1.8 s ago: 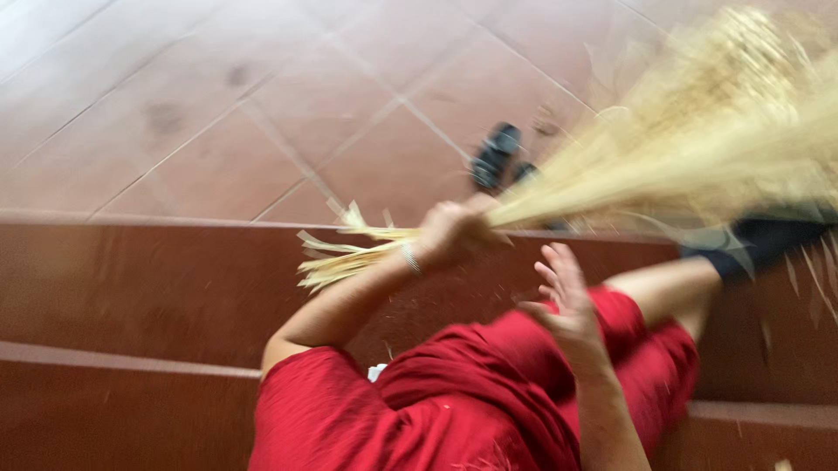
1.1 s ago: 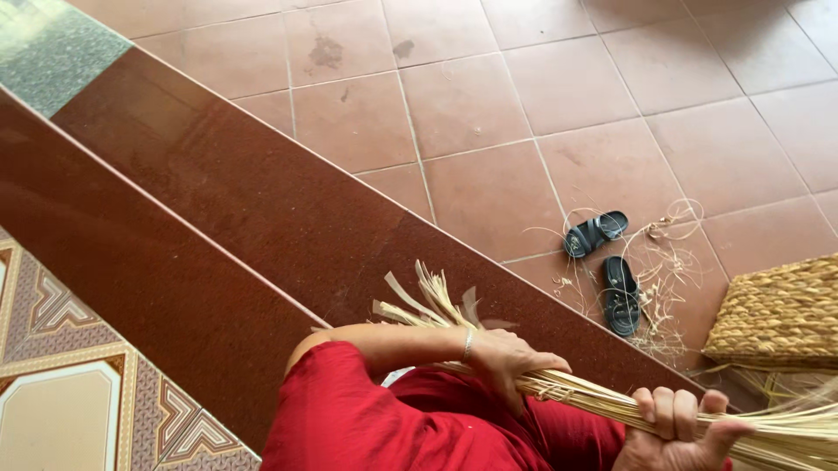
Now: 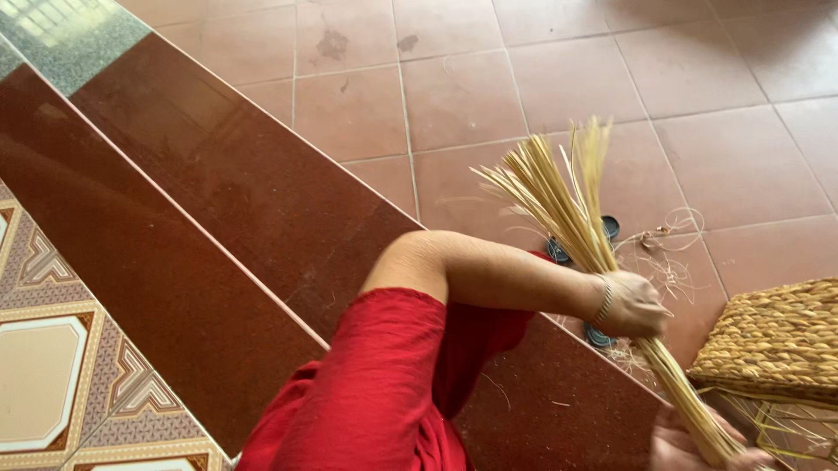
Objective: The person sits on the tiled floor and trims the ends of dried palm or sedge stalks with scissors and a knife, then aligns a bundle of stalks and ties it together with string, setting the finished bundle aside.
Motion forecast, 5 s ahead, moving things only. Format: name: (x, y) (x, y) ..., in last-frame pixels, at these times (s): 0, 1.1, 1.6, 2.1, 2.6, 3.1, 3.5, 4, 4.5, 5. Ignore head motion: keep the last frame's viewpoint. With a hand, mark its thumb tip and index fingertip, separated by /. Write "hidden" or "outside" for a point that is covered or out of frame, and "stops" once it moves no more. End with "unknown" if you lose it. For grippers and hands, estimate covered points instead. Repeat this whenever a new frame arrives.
bundle of pale dried strips: (687, 403) (649, 382) (615, 342) (615, 345) (643, 324) (646, 288) (658, 347) (661, 359) (654, 358) (649, 358)
left hand: (633, 343)/(622, 323) (578, 309)/(584, 304) (546, 282)/(546, 279) (545, 292)/(548, 291) (575, 276)/(576, 278) (580, 257)/(581, 260) (593, 305)/(595, 303) (589, 302)/(599, 299) (579, 299)/(581, 290) (571, 294)/(577, 286)
right hand: (783, 452)/(738, 424) (723, 415)/(715, 389) (676, 382)/(680, 360) (667, 382)/(681, 360) (679, 392)/(696, 357) (623, 378)/(622, 356) (759, 426)/(759, 381) (757, 414)/(747, 412) (736, 408)/(720, 403) (728, 402)/(715, 398)

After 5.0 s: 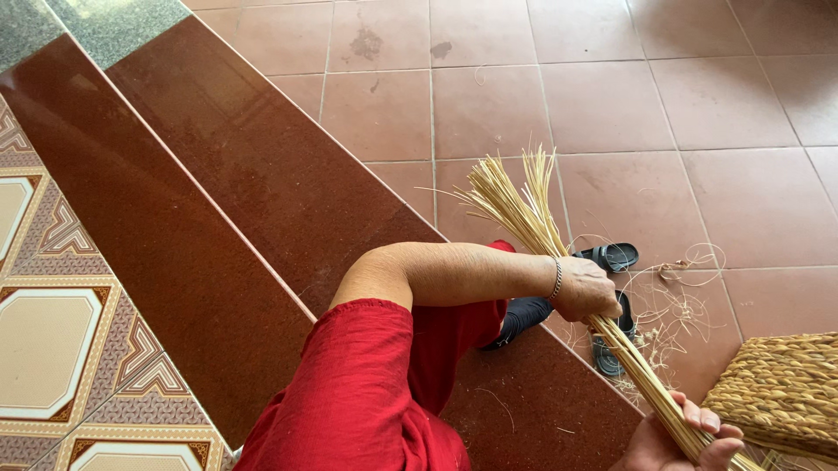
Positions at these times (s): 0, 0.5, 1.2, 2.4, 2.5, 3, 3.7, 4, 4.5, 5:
bundle of pale dried strips: (656, 395) (654, 395) (655, 392) (654, 393) (655, 392) (656, 392) (655, 393) (660, 396) (692, 454) (708, 449)
left hand: (582, 321)/(589, 314) (582, 323)/(587, 313) (582, 322)/(589, 311) (581, 314)/(586, 313) (581, 315)/(586, 312) (586, 315)/(587, 312) (584, 316)/(587, 313) (589, 318)/(593, 316) (638, 367)/(647, 356) (636, 376)/(651, 373)
right hand: (733, 450)/(720, 444) (731, 449)/(714, 441) (731, 445)/(713, 441) (733, 449)/(711, 441) (734, 449)/(711, 441) (736, 449)/(715, 439) (736, 453)/(713, 440) (743, 464)/(721, 454) outside outside

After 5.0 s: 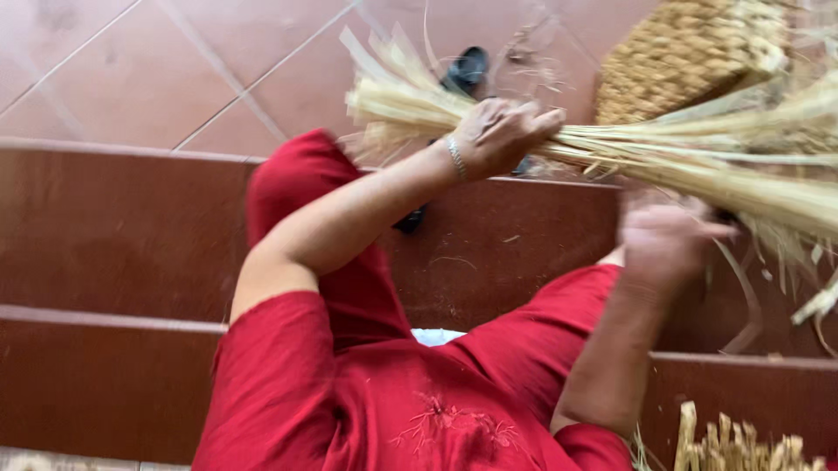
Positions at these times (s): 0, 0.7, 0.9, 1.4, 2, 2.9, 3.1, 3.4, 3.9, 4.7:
bundle of pale dried strips: (615, 148) (676, 262) (645, 244) (534, 207) (464, 133) (430, 161) (431, 166) (426, 172) (445, 168) (408, 175)
left hand: (539, 136)/(547, 124) (533, 255)/(555, 225) (534, 262)/(548, 237) (510, 240)/(506, 232) (494, 148)/(501, 151) (468, 207)/(461, 208) (469, 216)/(463, 215) (463, 205)/(459, 208) (481, 209)/(473, 213) (423, 159)/(437, 171)
right hand: (737, 228)/(716, 159) (707, 238)/(677, 228) (610, 211)/(613, 207) (497, 198)/(505, 193) (519, 242)/(526, 230) (457, 301)/(464, 291) (457, 298)/(466, 295) (455, 287)/(468, 286) (432, 287)/(485, 236) (455, 290)/(458, 287)

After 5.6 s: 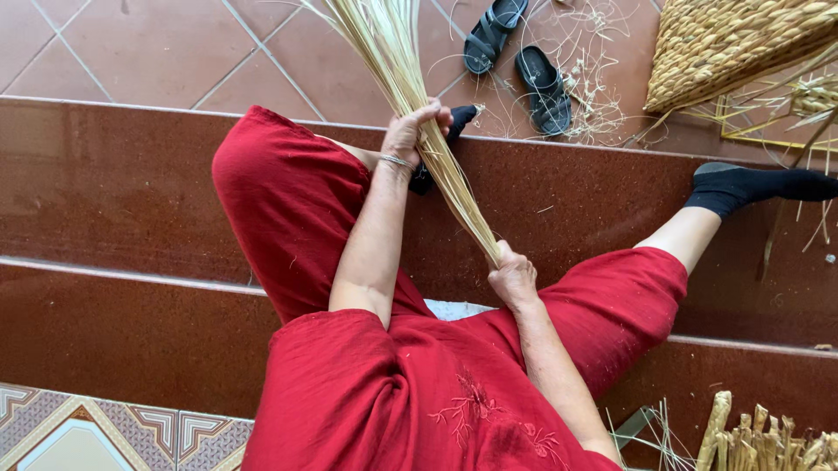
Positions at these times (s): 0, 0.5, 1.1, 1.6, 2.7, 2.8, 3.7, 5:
bundle of pale dried strips: (409, 94) (400, 86) (395, 96) (407, 101) (439, 79) (443, 77) outside outside
left hand: (443, 94)/(442, 89) (416, 64)/(418, 101) (422, 79)/(424, 100) (433, 96)/(446, 113) (469, 21)/(476, 23) (486, 60)/(485, 60) outside (532, 8)/outside
right hand: (490, 255)/(490, 247) (491, 243)/(499, 239) (460, 278)/(491, 232) (440, 228)/(459, 200) (444, 189)/(471, 170) (437, 195)/(494, 167) (442, 199)/(459, 198) outside

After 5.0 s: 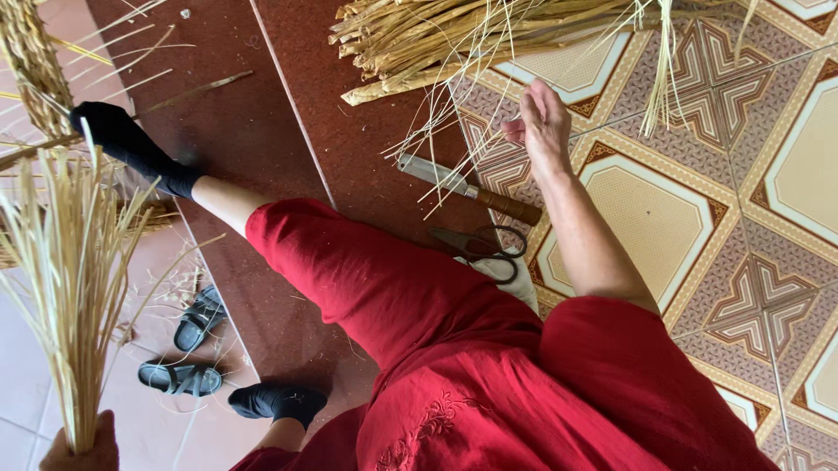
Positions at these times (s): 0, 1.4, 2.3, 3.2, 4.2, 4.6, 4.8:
bundle of pale dried strips: (79, 399) (103, 394) (110, 389) (118, 382) (160, 177) (257, 159) (265, 153)
thin pale tying strand: hidden outside outside (588, 6) (303, 162) (291, 172) (267, 200)
left hand: (110, 404)/(96, 411) (129, 400)/(112, 411) (137, 391)/(119, 416) (141, 388)/(126, 406) (200, 181)/(164, 168) (295, 170)/(260, 148) (271, 174)/(255, 172)
right hand: (529, 94)/(537, 80) outside outside outside (342, 111)/(325, 134) (317, 141)/(303, 162) (290, 193)/(278, 199)

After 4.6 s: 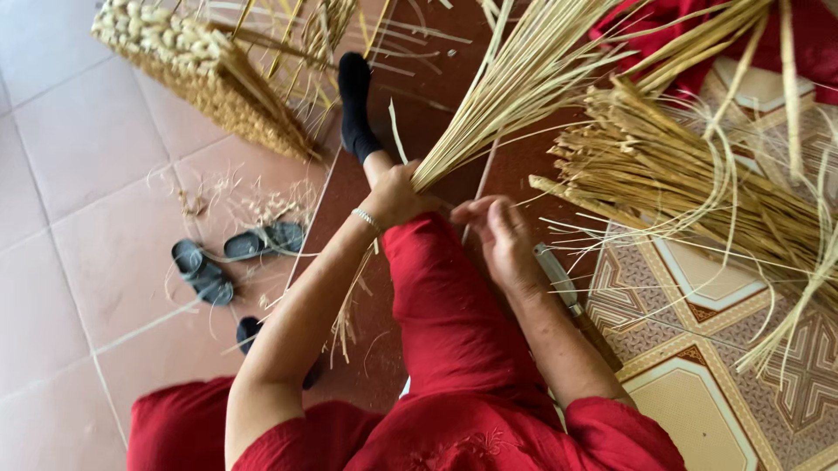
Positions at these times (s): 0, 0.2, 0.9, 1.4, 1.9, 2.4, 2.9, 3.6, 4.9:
bundle of pale dried strips: (422, 177) (426, 176) (440, 216) (448, 222) (423, 168) (441, 187) (449, 204) (443, 195) (421, 222)
thin pale tying strand: (458, 207) (440, 214) (457, 175) (444, 198) (421, 178) (439, 194) (439, 193) (444, 219) (387, 214)
left hand: (441, 204)/(429, 171) (418, 193)/(408, 182) (465, 219)/(448, 213) (458, 231)/(458, 203) (423, 157)/(421, 169) (439, 195)/(440, 174) (442, 191)/(446, 217) (434, 188)/(432, 186) (393, 210)/(395, 207)
right hand: (495, 201)/(473, 207) (462, 222)/(446, 219) (445, 174)/(453, 184) (438, 198)/(448, 201) (448, 204)/(459, 177) (447, 198)/(450, 220) (453, 217)/(458, 225) (448, 234)/(445, 232) (412, 226)/(402, 214)

